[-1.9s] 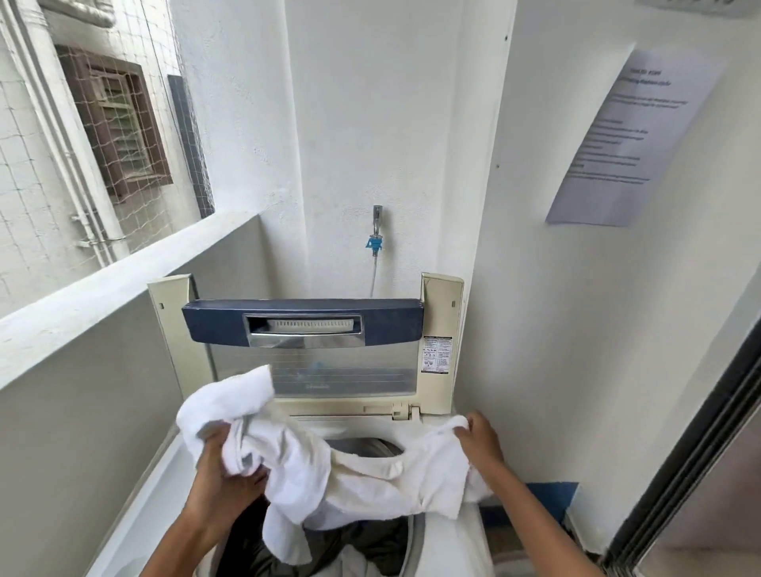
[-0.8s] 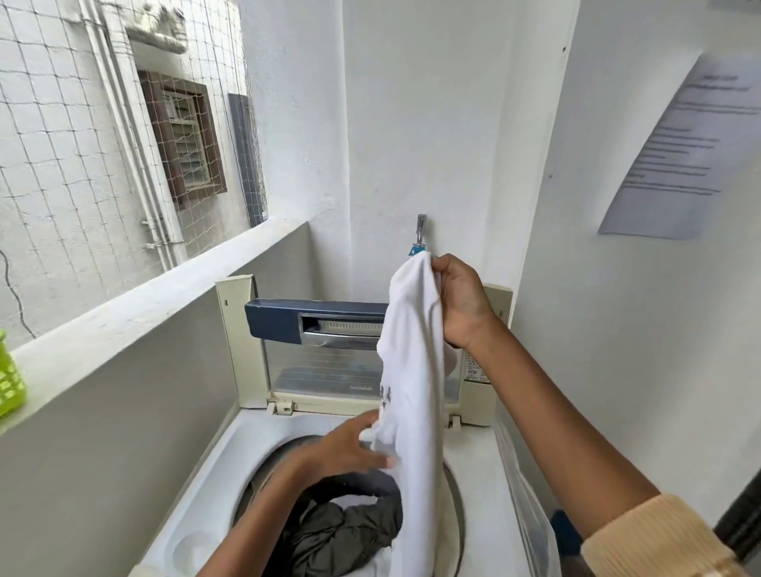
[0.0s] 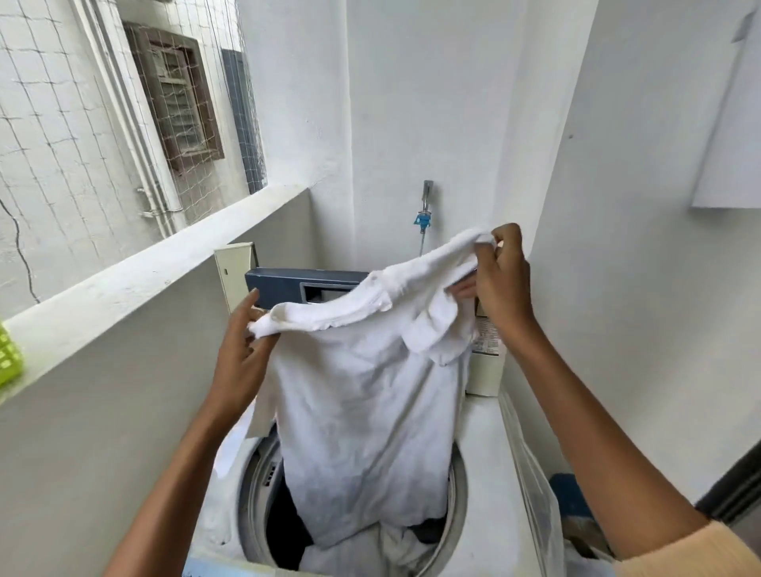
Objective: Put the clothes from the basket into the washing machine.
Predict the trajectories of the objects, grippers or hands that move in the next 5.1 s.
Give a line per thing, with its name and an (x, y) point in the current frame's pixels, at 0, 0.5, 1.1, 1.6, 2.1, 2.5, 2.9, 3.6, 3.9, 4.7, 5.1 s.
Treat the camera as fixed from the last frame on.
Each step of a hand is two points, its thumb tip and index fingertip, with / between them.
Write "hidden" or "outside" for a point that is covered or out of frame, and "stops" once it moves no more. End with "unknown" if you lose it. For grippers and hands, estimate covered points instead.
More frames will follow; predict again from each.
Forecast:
white garment: (369, 399) (370, 510) (377, 502) stops
black garment: hidden hidden outside outside outside outside outside (609, 408) (441, 382) (347, 442) (314, 463)
left hand: (273, 324)/(261, 291) (326, 451)/(337, 450) (618, 511)/(625, 522) outside outside outside outside (566, 356)/(570, 340) (379, 318)/(398, 325) (227, 410)/(241, 410) (260, 406)/(261, 414)
right hand: (483, 240)/(485, 245) (424, 490)/(419, 488) outside/(687, 571) outside outside outside outside/(597, 566) outside/(661, 567) (543, 478)/(589, 425) (443, 389)/(431, 387) (369, 468)/(352, 419)

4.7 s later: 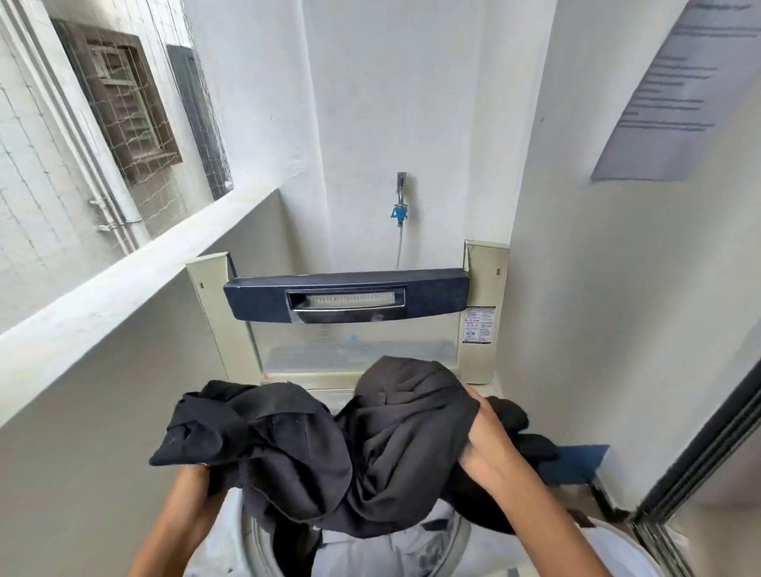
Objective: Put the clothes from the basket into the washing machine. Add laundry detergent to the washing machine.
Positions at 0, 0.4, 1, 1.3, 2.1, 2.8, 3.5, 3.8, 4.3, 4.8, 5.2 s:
black garment: (351, 450) (319, 477) (359, 385) (369, 383) (292, 374) (309, 352) (341, 461) (350, 473) (355, 509) (361, 490) (364, 488)
left hand: (221, 433)/(236, 432) (256, 425)/(258, 434) (287, 455)/(282, 401) (296, 391)/(295, 332) (258, 185)/(257, 159) (146, 198)/(149, 159) (279, 373)/(280, 384) (300, 412)/(305, 389) (307, 458)/(309, 437) (331, 452)/(332, 461) (344, 403)/(352, 407)
right hand: (442, 384)/(431, 384) (378, 475)/(354, 426) (431, 245)/(427, 232) (388, 228)/(373, 213) (319, 407)/(330, 384) (474, 160)/(454, 161) (437, 330)/(425, 335) (440, 384)/(433, 382) (415, 495)/(410, 499) (382, 456)/(377, 455) (384, 413)/(381, 409)

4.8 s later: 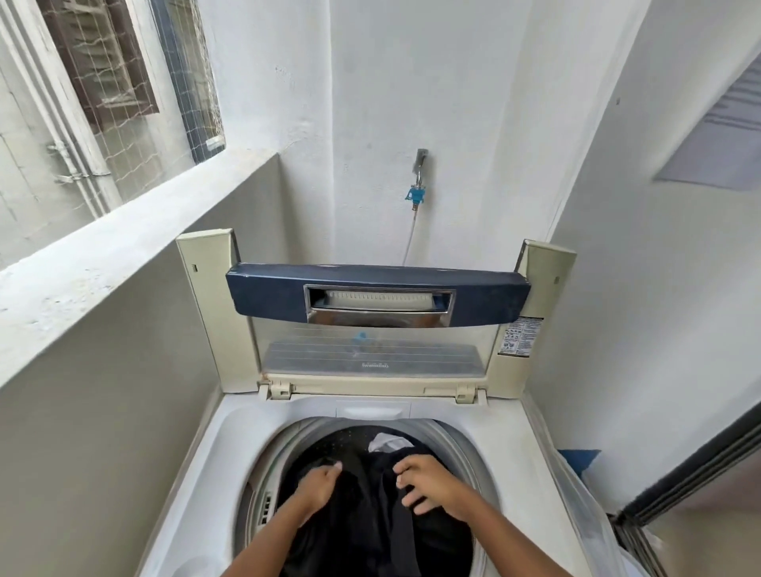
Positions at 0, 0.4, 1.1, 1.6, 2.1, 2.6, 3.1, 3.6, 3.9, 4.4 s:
white detergent drawer: (370, 410) (370, 410) (370, 406) (369, 406) (372, 406) (375, 404) (372, 410) (372, 422) (371, 425) (362, 477)
left hand: (338, 465)/(336, 473) (354, 411)/(362, 414) (362, 393)/(362, 422) (359, 391)/(358, 426) (358, 400)/(364, 423) (359, 392)/(367, 416) (357, 399)/(365, 424) (352, 432)/(364, 448) (350, 433)/(357, 450) (116, 487)/(114, 483)
right hand: (401, 477)/(393, 474) (401, 426)/(397, 420) (402, 423)/(398, 424) (400, 426)/(403, 427) (389, 417)/(379, 422) (386, 403)/(377, 420) (381, 408)/(381, 419) (382, 439)/(379, 448) (388, 445)/(396, 454) (193, 399)/(190, 404)

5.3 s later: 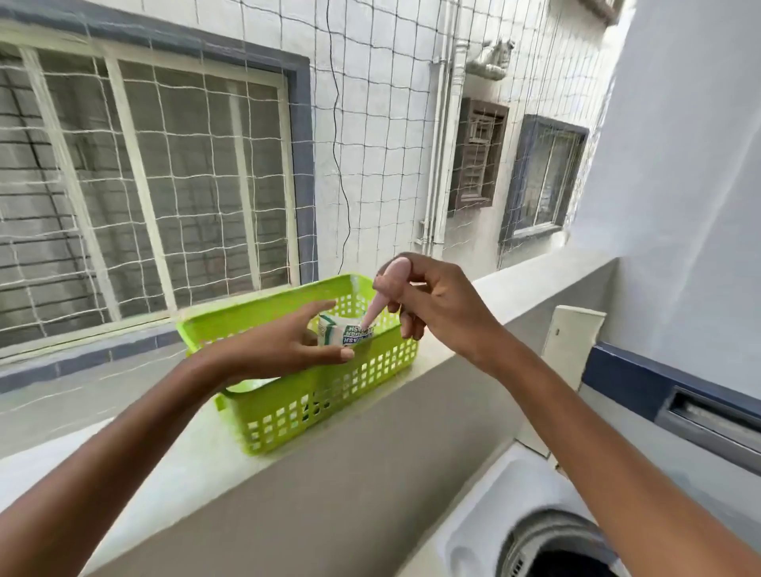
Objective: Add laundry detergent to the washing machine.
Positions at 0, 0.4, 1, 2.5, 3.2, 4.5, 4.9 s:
pink plastic spoon: (380, 300) (393, 299) (413, 295) (709, 415) outside (710, 490) (538, 311)
left hand: (356, 356)/(343, 299) (354, 347)/(345, 303) (358, 350)/(349, 320) (579, 412)/(606, 414) outside/(649, 568) (570, 455)/(578, 445) (363, 306)/(362, 297)
right hand: (377, 274)/(385, 297) (406, 274)/(398, 283) (442, 270)/(434, 277) outside outside outside (623, 298)/(605, 302)

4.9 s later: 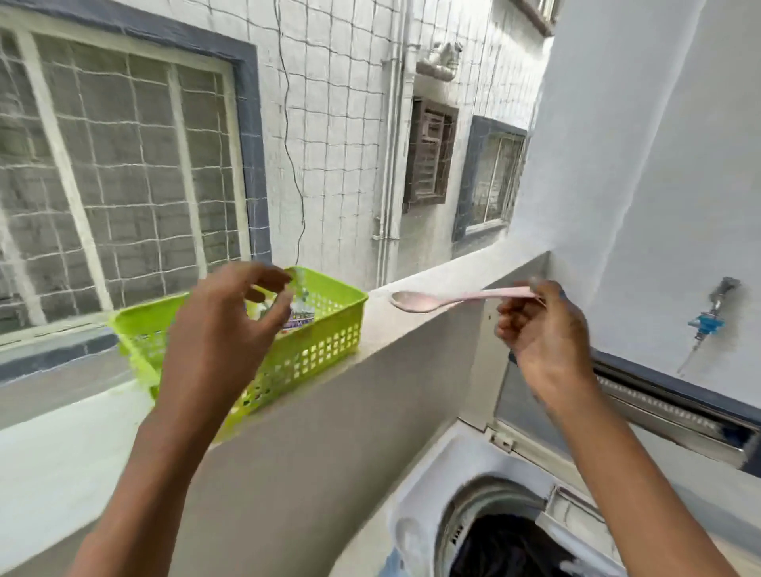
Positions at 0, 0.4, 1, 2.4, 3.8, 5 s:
pink plastic spoon: (461, 296) (347, 269) (329, 260) (342, 288) (653, 523) (628, 549)
left hand: (296, 293)/(295, 285) (277, 319)/(261, 329) (278, 328)/(270, 328) (269, 322)/(259, 323) (549, 548)/(557, 502) (534, 569)/(553, 512)
right hand: (525, 281)/(510, 285) (408, 226)/(399, 240) (364, 201)/(354, 224) (399, 265)/(389, 271) (727, 542)/(711, 543) (629, 572)/(618, 549)

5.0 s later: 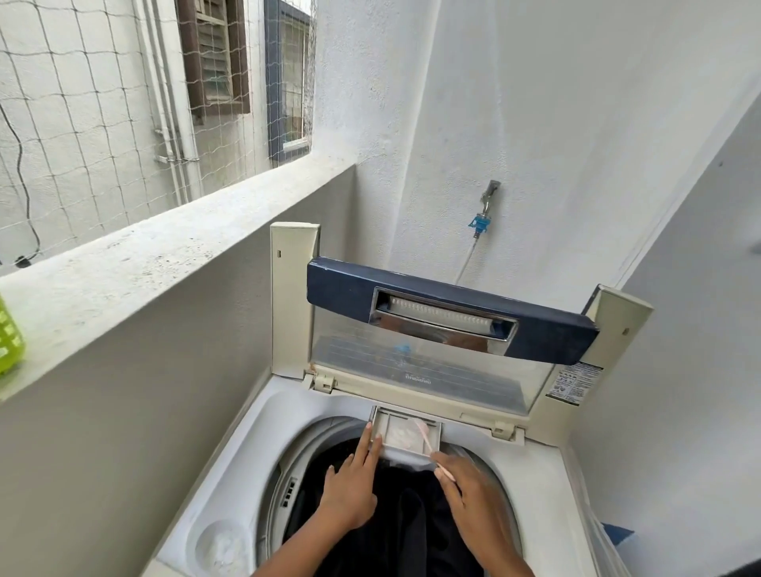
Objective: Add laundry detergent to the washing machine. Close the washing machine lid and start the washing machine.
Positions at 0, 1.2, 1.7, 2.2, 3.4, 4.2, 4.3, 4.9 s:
pink plastic spoon: (433, 451) (182, 275) outside outside hidden hidden hidden hidden
left hand: (363, 495)/(376, 434) outside unknown
right hand: (435, 471)/(426, 454) (293, 220)/(265, 242) outside outside (445, 478)/(453, 421) (436, 468)/(455, 404) (432, 459)/(450, 402) (444, 470)/(451, 436)

